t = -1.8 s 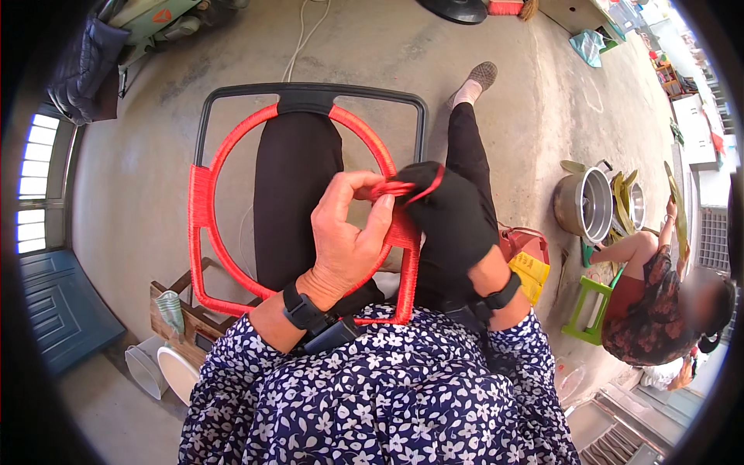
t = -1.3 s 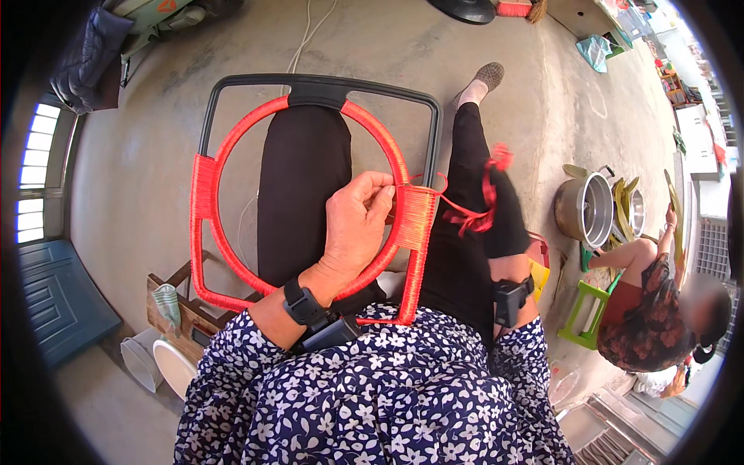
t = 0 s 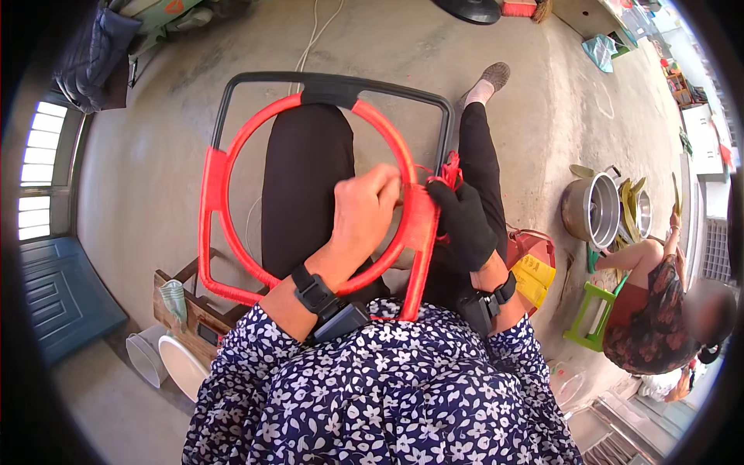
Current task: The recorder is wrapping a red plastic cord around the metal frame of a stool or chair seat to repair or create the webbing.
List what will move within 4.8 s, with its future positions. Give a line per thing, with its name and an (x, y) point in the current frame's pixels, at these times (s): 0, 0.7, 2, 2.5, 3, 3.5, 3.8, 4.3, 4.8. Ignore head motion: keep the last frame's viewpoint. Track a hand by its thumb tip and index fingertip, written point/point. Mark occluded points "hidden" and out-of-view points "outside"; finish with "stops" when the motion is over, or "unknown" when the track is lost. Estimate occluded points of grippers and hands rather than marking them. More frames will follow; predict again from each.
bundle of red plastic cord: (450, 177) (450, 178) (446, 177) (465, 201) (474, 180) (511, 207) (567, 222) (415, 156) (482, 186)
left hand: (396, 178)/(398, 175) (408, 194)/(407, 190) (410, 197)/(401, 194) (405, 191)/(405, 184) (403, 184)/(414, 193) (411, 183)/(420, 193) (404, 174)/(416, 186) (400, 182)/(403, 169) (404, 185)/(415, 179)
right hand: (432, 182)/(425, 187) (435, 184)/(425, 189) (432, 183)/(422, 187) (455, 210)/(450, 205) (482, 161)/(477, 174) (524, 189)/(514, 190) (564, 205)/(561, 204) (479, 177)/(476, 157) (489, 203)/(484, 181)

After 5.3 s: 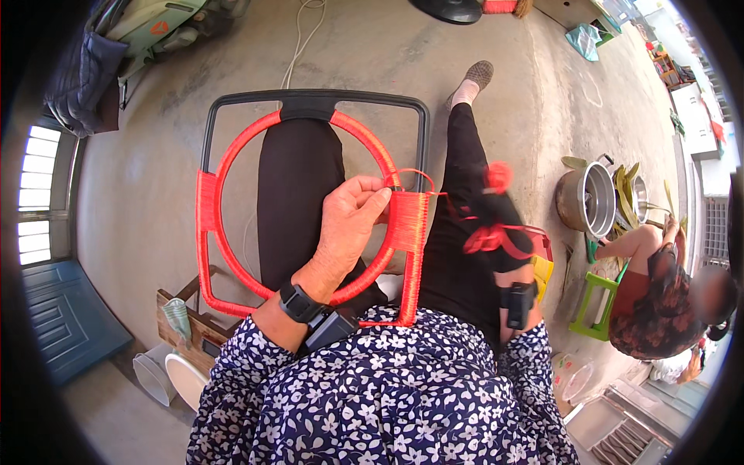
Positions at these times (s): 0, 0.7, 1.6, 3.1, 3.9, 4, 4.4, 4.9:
bundle of red plastic cord: (493, 215) (470, 197) hidden (480, 191) (465, 189) (466, 195) (528, 262) (553, 280)
left hand: (387, 191)/(391, 186) (398, 193)/(395, 196) (390, 218)/(396, 212) (385, 188)/(387, 185) (392, 191)/(405, 200) (392, 190)/(404, 196) (412, 206)/(428, 198) (393, 246)/(407, 228)
right hand: (489, 219)/(485, 200) (467, 188)/(458, 201) (402, 229)/(397, 193) (475, 183)/(465, 175) (469, 168)/(472, 185) (473, 171)/(470, 184) (540, 235)/(525, 235) (530, 281)/(534, 271)

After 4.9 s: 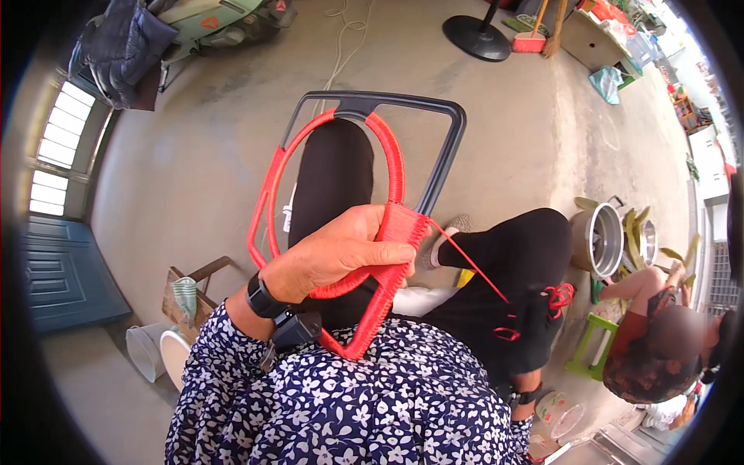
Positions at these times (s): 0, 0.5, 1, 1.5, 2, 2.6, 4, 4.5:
black seat frame partly wrapped in red: (339, 207) (267, 199) (349, 190) (352, 196) (349, 198) (346, 198) stops
bundle of red plastic cord: (551, 302) (469, 298) (511, 279) (473, 226) (469, 227) (467, 226) (417, 197) (525, 271)
left hand: (409, 245)/(422, 234) (220, 272)/(271, 243) (435, 252)/(430, 240) (417, 228)/(417, 217) (417, 232)/(414, 226) (412, 222)/(412, 221) (412, 228)/(417, 219) (416, 211)/(421, 198)
right hand: (529, 302)/(533, 293) (453, 309)/(457, 300) (490, 279)/(485, 276) (456, 226)/(448, 232) (450, 235)/(444, 242) (449, 234)/(443, 240) (445, 233)/(439, 229) (556, 270)/(550, 252)

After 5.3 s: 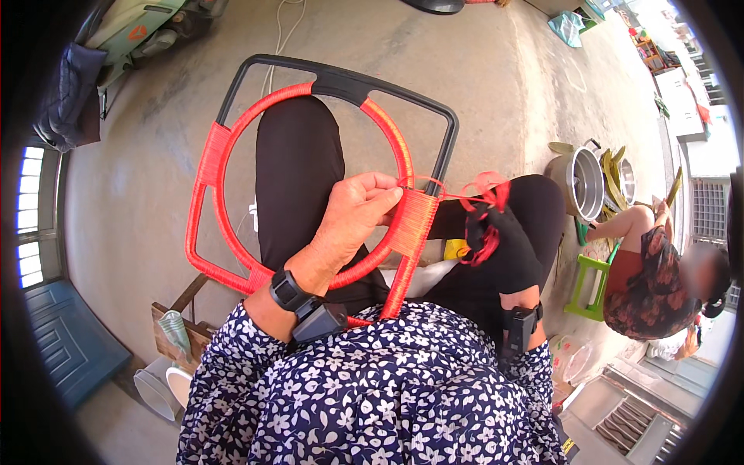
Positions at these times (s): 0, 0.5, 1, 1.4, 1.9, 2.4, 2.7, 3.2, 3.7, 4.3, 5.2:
black seat frame partly wrapped in red: (314, 188) (313, 188) (313, 185) (280, 187) (264, 204) (246, 223) (298, 199) (301, 192) stops
bundle of red plastic cord: (486, 216) (500, 186) (580, 221) (460, 248) (416, 308) (467, 238) (435, 264) (394, 141) (408, 141) (402, 137) (389, 133)
left hand: (400, 189)/(405, 189) (408, 199)/(407, 195) (407, 198)/(408, 196) (267, 167)/(300, 149) (221, 218)/(266, 203) (214, 214)/(257, 197) (394, 184)/(405, 188) (389, 167)/(387, 157) (394, 172)/(404, 165) (399, 170)/(404, 162) (402, 174)/(407, 156)
right hand: (484, 210)/(471, 211) (512, 179)/(489, 195) (579, 229)/(580, 205) (472, 296)/(463, 250) (440, 334)/(422, 283) (480, 259)/(483, 244) (441, 260)/(429, 247) (412, 182)/(410, 155) (424, 180)/(436, 133) (445, 173)/(435, 183) (434, 164)/(414, 128)

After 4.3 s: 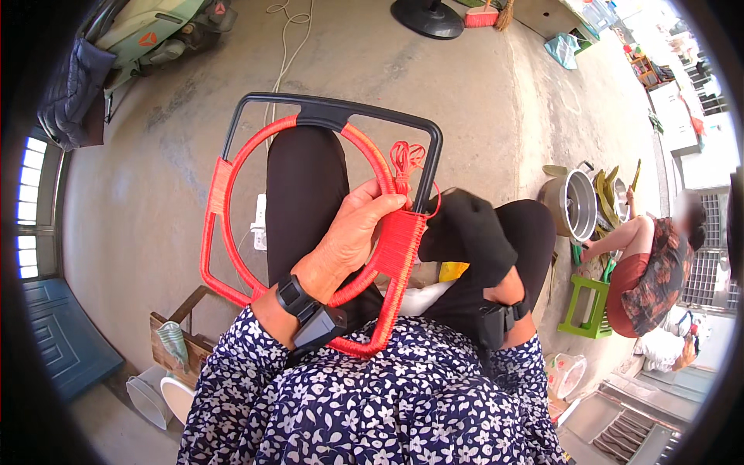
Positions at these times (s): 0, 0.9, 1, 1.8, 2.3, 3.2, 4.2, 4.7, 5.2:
black seat frame partly wrapped in red: (310, 215) (310, 213) (310, 212) (309, 215) (305, 216) (298, 220) stops
bundle of red plastic cord: (405, 165) (393, 161) (393, 160) (489, 216) (512, 240) (500, 204) (465, 189) (385, 188) (382, 180)
left hand: (401, 196)/(406, 188) (404, 200)/(409, 182) (403, 200)/(408, 183) (395, 209)/(398, 197) (403, 214)/(407, 195) (396, 207)/(397, 207) (397, 218)/(389, 208) (390, 201)/(381, 185) (401, 208)/(407, 199)
right hand: (443, 199)/(434, 208) (435, 191)/(417, 157) (440, 193)/(422, 154) (489, 228)/(485, 199) (522, 263)/(519, 246) (503, 210)/(498, 206) (482, 196)/(477, 187) (406, 192)/(392, 175) (421, 206)/(412, 204)

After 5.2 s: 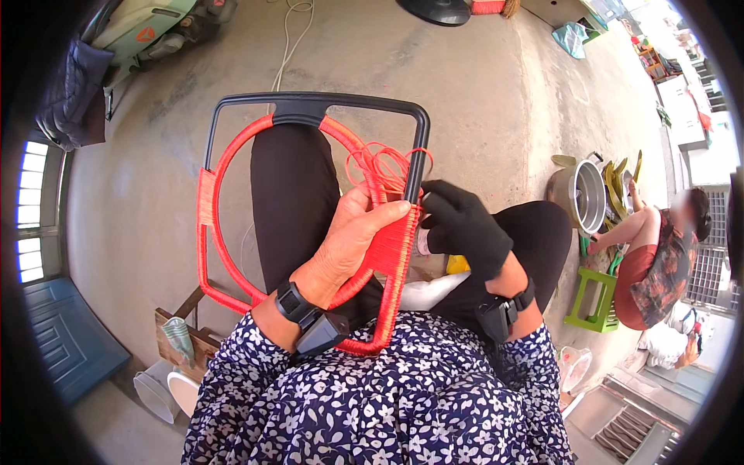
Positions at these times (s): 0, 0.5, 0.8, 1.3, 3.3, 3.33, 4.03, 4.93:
bundle of red plastic cord: (386, 172) (543, 269) (483, 243) (505, 246) (409, 184) (426, 185) (491, 209) (391, 154)
left hand: (407, 202)/(412, 191) (401, 202)/(400, 195) (399, 199)/(398, 189) (397, 193)/(397, 194) (396, 198)/(382, 167) (395, 198)/(382, 170) (393, 190)/(395, 187) (394, 187)/(399, 172)
right hand: (428, 199)/(418, 196) (552, 250)/(530, 225) (469, 249)/(473, 243) (482, 260)/(489, 248) (439, 198)/(436, 187) (449, 202)/(446, 190) (498, 205)/(492, 206) (410, 168)/(400, 132)

